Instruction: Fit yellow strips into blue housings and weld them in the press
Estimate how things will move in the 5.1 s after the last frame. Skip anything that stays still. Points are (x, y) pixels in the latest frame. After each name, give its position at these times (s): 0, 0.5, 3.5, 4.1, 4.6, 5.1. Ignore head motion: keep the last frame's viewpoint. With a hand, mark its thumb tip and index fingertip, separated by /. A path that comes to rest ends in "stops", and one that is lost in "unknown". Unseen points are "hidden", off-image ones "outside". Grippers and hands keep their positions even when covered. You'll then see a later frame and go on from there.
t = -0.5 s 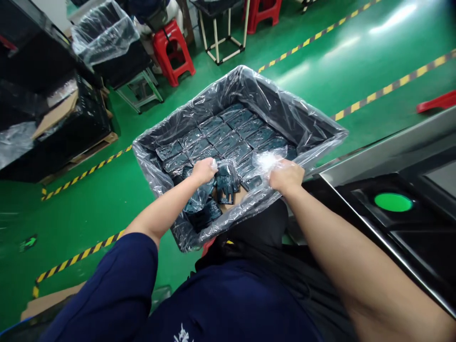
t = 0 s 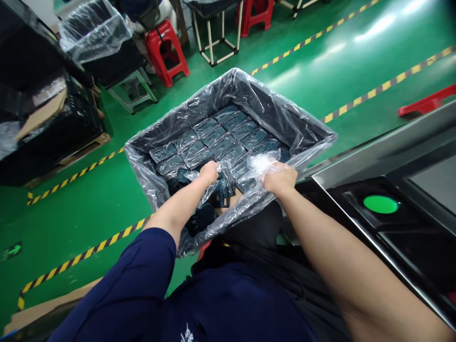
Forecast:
wad of clear plastic bags: (261, 166) (261, 166) (270, 232) (274, 252) stops
right hand: (263, 175)/(264, 169) (264, 175)/(264, 170) (256, 217)/(253, 214) (266, 258)/(270, 221) (265, 255)/(271, 217) (288, 267)/(283, 222)

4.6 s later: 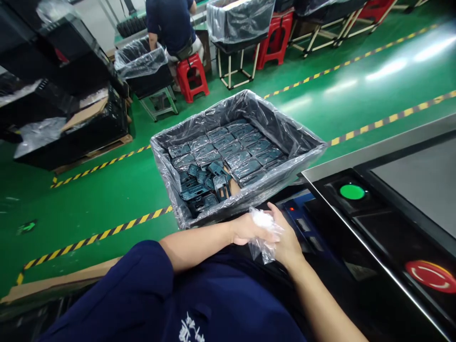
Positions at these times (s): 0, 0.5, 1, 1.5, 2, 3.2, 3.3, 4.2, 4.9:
wad of clear plastic bags: (264, 230) (262, 223) (274, 213) (271, 176) (254, 172) stops
left hand: (281, 240)/(281, 224) (273, 221)/(273, 212) (276, 225)/(278, 207) (239, 176)/(234, 164) (222, 168)/(213, 161) (215, 170)/(212, 153) (215, 168)/(211, 152) unknown
right hand: (257, 233)/(265, 203) (272, 227)/(273, 201) (263, 208)/(269, 195) (261, 176)/(265, 168) (256, 173)/(255, 167) stops

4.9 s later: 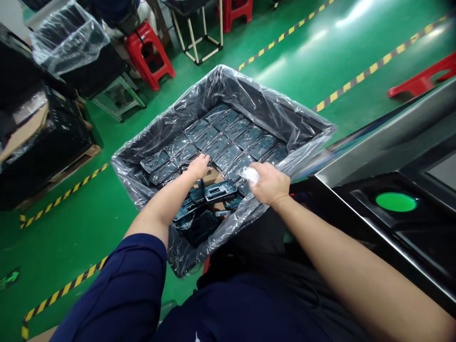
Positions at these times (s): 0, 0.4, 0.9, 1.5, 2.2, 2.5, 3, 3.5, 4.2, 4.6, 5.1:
clear plastic sleeve: (203, 161) (204, 165) (205, 163) (198, 163) (195, 178) (193, 188) (189, 193) (189, 202) (189, 207) (190, 211) (188, 193)
blue housing with silver plate: hidden hidden hidden (199, 165) (198, 180) (195, 190) (190, 197) (190, 203) (190, 218) hidden hidden
left hand: (211, 168)/(210, 160) (210, 163)/(210, 163) (207, 159)/(209, 159) (194, 158)/(197, 159) (186, 170)/(189, 170) (186, 177)/(185, 171) (182, 182)/(180, 179) (180, 193)/(175, 194) (183, 206)/(174, 210) (168, 197)/(166, 194) (188, 169)/(188, 167)

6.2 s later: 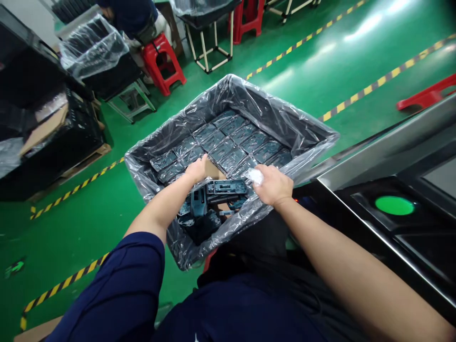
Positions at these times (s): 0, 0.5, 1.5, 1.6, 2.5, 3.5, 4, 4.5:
wad of clear plastic bags: (255, 177) (254, 175) (277, 240) (277, 268) (365, 321) outside (321, 328) (319, 313)
clear plastic sleeve: (201, 181) (193, 178) (221, 190) (245, 200) (307, 237) (315, 266) (309, 246) (290, 253)
left hand: (207, 172)/(206, 158) (196, 166)/(199, 167) (202, 165)/(205, 167) (223, 176)/(226, 175) (271, 215)/(265, 213) (341, 302)/(295, 257) (318, 285)/(310, 266) (304, 271)/(299, 274)
right hand: (255, 181)/(255, 170) (256, 181)/(255, 170) (261, 240)/(263, 212) (267, 275)/(266, 230) (361, 326)/(354, 291) outside/(341, 291) (317, 332)/(314, 278) (314, 320)/(305, 269)

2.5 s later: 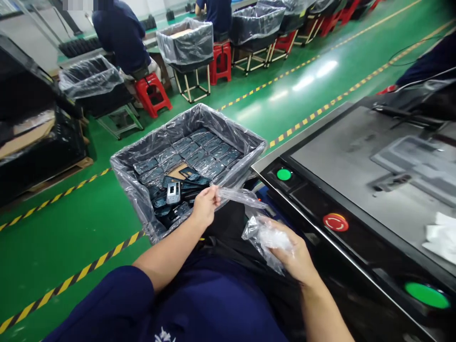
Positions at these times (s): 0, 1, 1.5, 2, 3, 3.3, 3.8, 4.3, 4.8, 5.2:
wad of clear plastic bags: (269, 240) (256, 250) (246, 251) (249, 247) (248, 244) (245, 243) (245, 243) (248, 246) (251, 238) (239, 236)
clear plastic sleeve: (241, 198) (238, 207) (244, 206) (234, 212) (244, 210) (242, 206) (250, 215) hidden hidden hidden
left hand: (218, 184)/(218, 188) (252, 225)/(228, 203) (247, 227)/(247, 221) (240, 221)/(239, 226) (238, 204)/(238, 211) (242, 206)/(243, 211) (245, 207)/(243, 214) (252, 223)/(254, 226) (247, 221)/(245, 229) (251, 242)/(246, 233)
right hand: (267, 244)/(265, 225) (256, 259)/(251, 218) (246, 257)/(243, 220) (247, 254)/(242, 221) (242, 245)/(247, 232) (233, 244)/(242, 225) (242, 245)/(239, 218) (248, 245)/(243, 230) (247, 236)/(257, 217) (242, 241)/(251, 216)

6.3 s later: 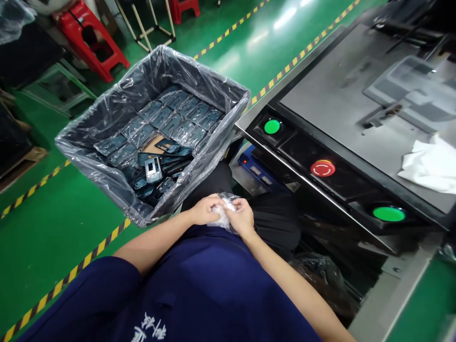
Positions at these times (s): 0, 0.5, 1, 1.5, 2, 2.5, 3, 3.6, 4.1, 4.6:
wad of clear plastic bags: (223, 211) (223, 206) (221, 206) (220, 206) (219, 205) (222, 202) (216, 198) (216, 199) (220, 197) (226, 196)
left hand: (218, 216)/(226, 209) (217, 203)/(218, 202) (215, 215)/(222, 202) (216, 213)/(216, 209) (216, 206)/(213, 203) (218, 215)/(218, 211) (218, 204)/(210, 202) (218, 206)/(215, 200) (215, 210)/(218, 203) (218, 218)/(219, 211)
right hand: (224, 206)/(232, 203) (225, 212)/(227, 195) (225, 205)/(230, 202) (225, 205)/(226, 201) (223, 211)/(218, 202) (227, 204)/(229, 201) (218, 218)/(216, 200) (220, 213)/(218, 196) (225, 205)/(229, 188) (228, 199)/(231, 195)

